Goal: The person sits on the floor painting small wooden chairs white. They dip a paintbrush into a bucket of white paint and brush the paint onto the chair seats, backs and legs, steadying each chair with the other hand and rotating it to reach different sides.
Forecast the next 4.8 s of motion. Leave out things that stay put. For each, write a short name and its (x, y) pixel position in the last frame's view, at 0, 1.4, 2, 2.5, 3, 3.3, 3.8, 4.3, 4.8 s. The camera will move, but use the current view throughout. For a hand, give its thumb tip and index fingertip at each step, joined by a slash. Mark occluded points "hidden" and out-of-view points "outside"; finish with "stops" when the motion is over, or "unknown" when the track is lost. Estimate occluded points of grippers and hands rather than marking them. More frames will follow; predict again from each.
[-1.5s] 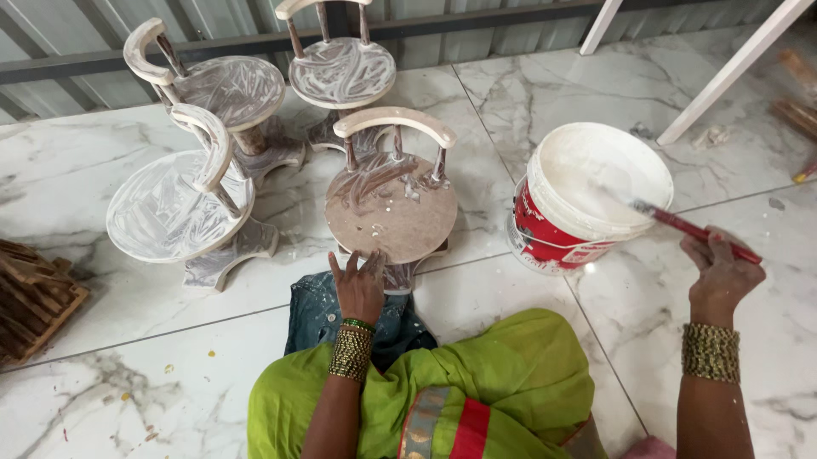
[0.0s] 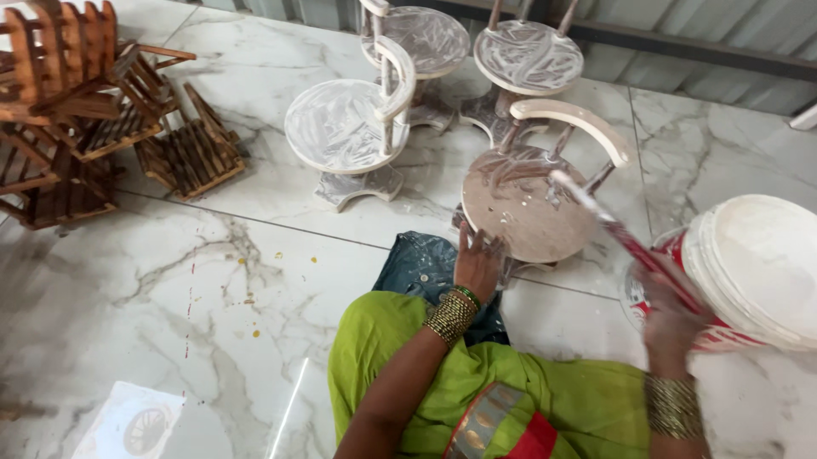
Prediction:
red-handled paintbrush: (625, 240) (572, 224) (596, 246) (571, 253) (562, 195) (549, 267) (506, 223) (566, 228) (570, 207)
left hand: (498, 260)/(502, 243) (507, 264)/(507, 244) (481, 239)/(482, 227) (496, 260)/(500, 242) stops
right hand: (647, 274)/(657, 264) (592, 259)/(590, 240) (618, 283)/(617, 264) (594, 289)/(592, 273) (568, 226)/(570, 205) (570, 308)/(567, 288) (521, 263)/(515, 246) (557, 263)/(560, 244) (555, 231)/(562, 211)

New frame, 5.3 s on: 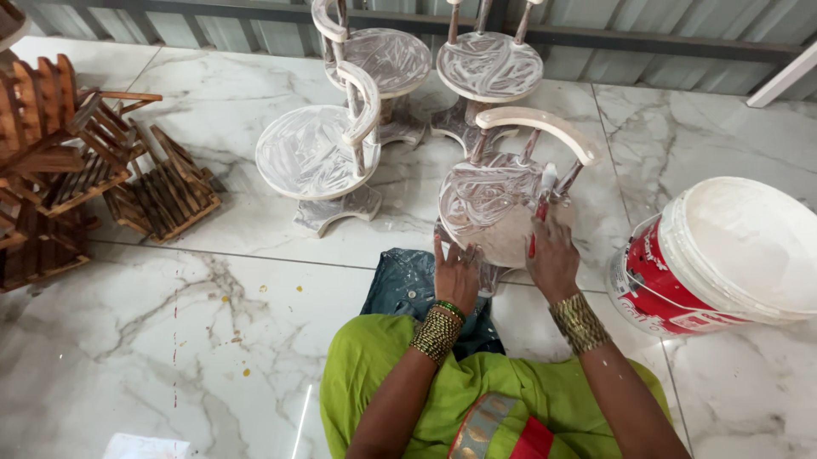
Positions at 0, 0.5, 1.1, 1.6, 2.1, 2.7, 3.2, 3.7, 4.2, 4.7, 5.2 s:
red-handled paintbrush: (541, 210) (558, 235) (550, 215) (477, 206) (527, 194) (554, 264) (575, 254) (549, 289) (544, 264) (549, 258) (480, 219)
left hand: (476, 268)/(477, 247) (476, 266)/(478, 245) (473, 268)/(475, 246) (474, 269)/(474, 247) (474, 268)/(475, 247) (471, 274)/(471, 244) (463, 270)/(466, 246) (462, 270)/(466, 244) (460, 268)/(466, 242) (463, 268)/(471, 241) (437, 261)/(432, 231)
right hand: (528, 240)/(535, 219) (572, 249)/(566, 240) (547, 234)/(555, 220) (483, 225)/(485, 207) (531, 208)/(534, 195) (553, 290)/(560, 273) (574, 276)/(580, 264) (554, 321)/(559, 305) (548, 293)/(552, 275) (553, 284)/(558, 265) (488, 237)/(490, 223)

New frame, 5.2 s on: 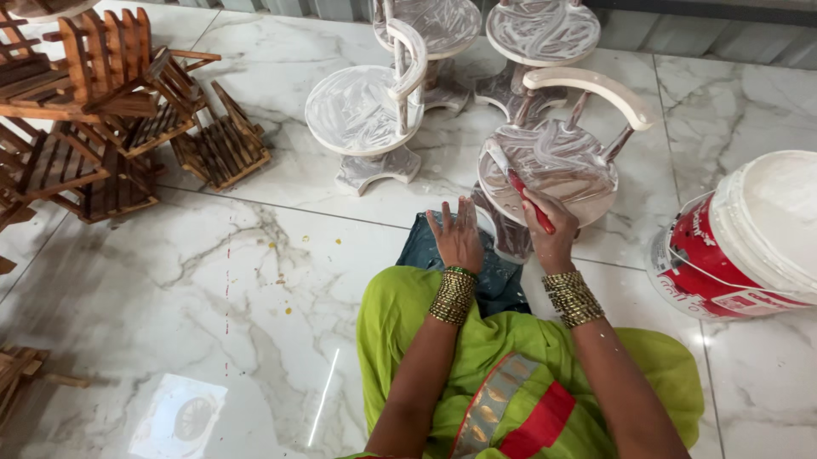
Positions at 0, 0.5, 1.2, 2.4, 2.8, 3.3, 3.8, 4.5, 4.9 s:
red-handled paintbrush: (518, 185) (600, 267) (567, 232) (591, 183) (552, 155) (553, 143) (596, 214) (573, 183) (634, 204)
left hand: (471, 228)/(468, 198) (479, 225)/(478, 196) (484, 232)/(484, 200) (488, 232)/(488, 200) (491, 231)/(490, 201) (490, 228)/(489, 198) (493, 228)/(493, 196) (495, 231)/(496, 200) (497, 235)/(501, 202)
right hand: (524, 203)/(528, 189) (622, 287)/(617, 268) (587, 248)/(586, 232) (613, 195)/(612, 185) (565, 159)/(565, 151) (564, 145)/(564, 137) (622, 214)/(617, 204) (587, 191)/(586, 177) (660, 212)/(656, 205)

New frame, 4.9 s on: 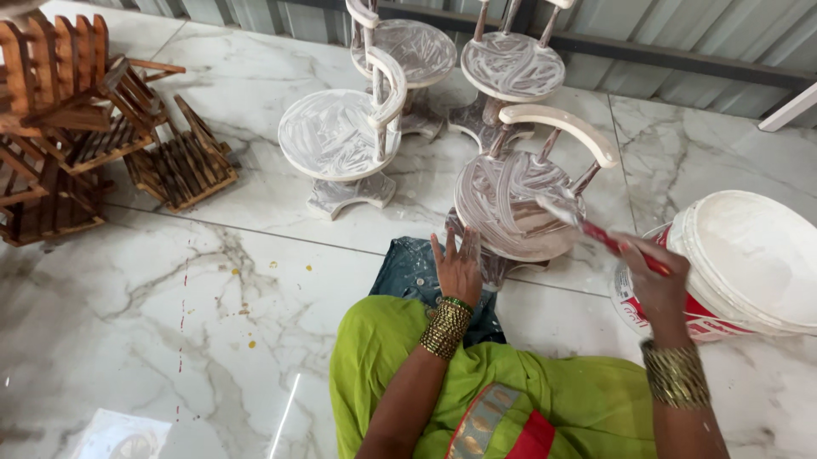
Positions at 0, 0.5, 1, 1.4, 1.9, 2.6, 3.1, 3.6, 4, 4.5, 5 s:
red-handled paintbrush: (600, 235) (553, 244) (524, 199) (599, 287) (558, 242) (568, 262) (541, 295) (534, 284) (619, 289) (742, 283) (725, 280)
left hand: (469, 261)/(474, 228) (471, 258)/(469, 228) (473, 265)/(472, 233) (475, 262)/(474, 231) (459, 263)/(463, 234) (479, 271)/(487, 244) (478, 273)/(486, 246) (477, 274)/(484, 245) (473, 274)/(481, 247) (467, 279)/(475, 251) (474, 281)/(480, 255)
right hand: (623, 243)/(619, 236) (572, 260)/(568, 246) (541, 210)/(535, 199) (629, 301)/(618, 286) (577, 258)/(571, 245) (569, 293)/(568, 270) (542, 309)/(549, 283) (537, 298)/(540, 274) (606, 281)/(614, 264) (722, 282)/(725, 274) (699, 278)/(694, 278)

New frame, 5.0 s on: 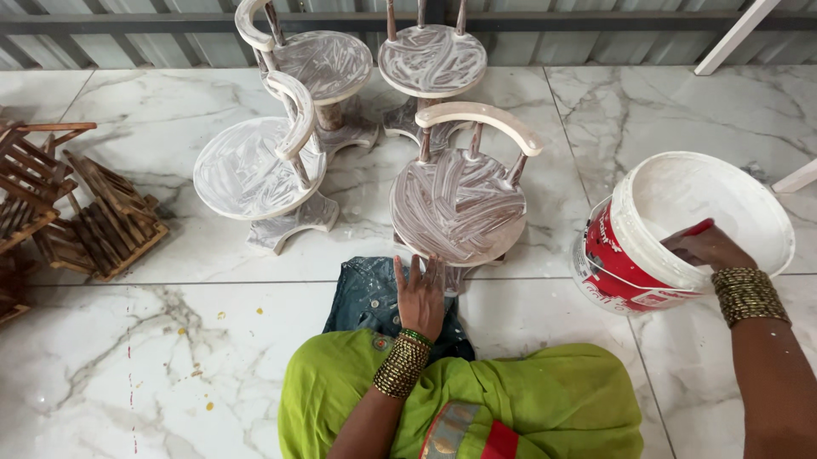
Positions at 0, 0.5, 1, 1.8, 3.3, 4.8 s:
red-handled paintbrush: (683, 236) (778, 247) (766, 281) (693, 253) (554, 253) (547, 281)
left hand: (438, 286)/(439, 258) (431, 280)/(434, 253) (437, 277)/(439, 252) (441, 277)/(443, 251) (444, 276)/(446, 248) (419, 270)/(420, 241)
right hand: (657, 239)/(654, 239) outside (811, 301)/(798, 288) (718, 269)/(716, 257) (556, 266)/(560, 248) (547, 296)/(556, 277)

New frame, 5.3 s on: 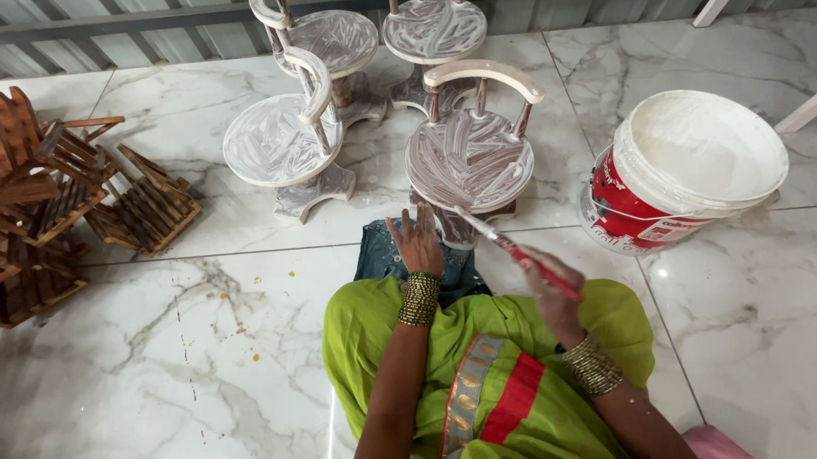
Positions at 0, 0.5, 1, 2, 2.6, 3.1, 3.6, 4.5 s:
red-handled paintbrush: (516, 252) (577, 205) (520, 229) (558, 159) (557, 175) (467, 245) (561, 244) (539, 169)
right hand: (526, 262)/(526, 247) (584, 210)/(586, 198) (530, 242)/(532, 226) (557, 168)/(560, 151) (558, 183)/(561, 168) (475, 266)/(471, 246) (565, 264)/(561, 242) (538, 171)/(540, 154)

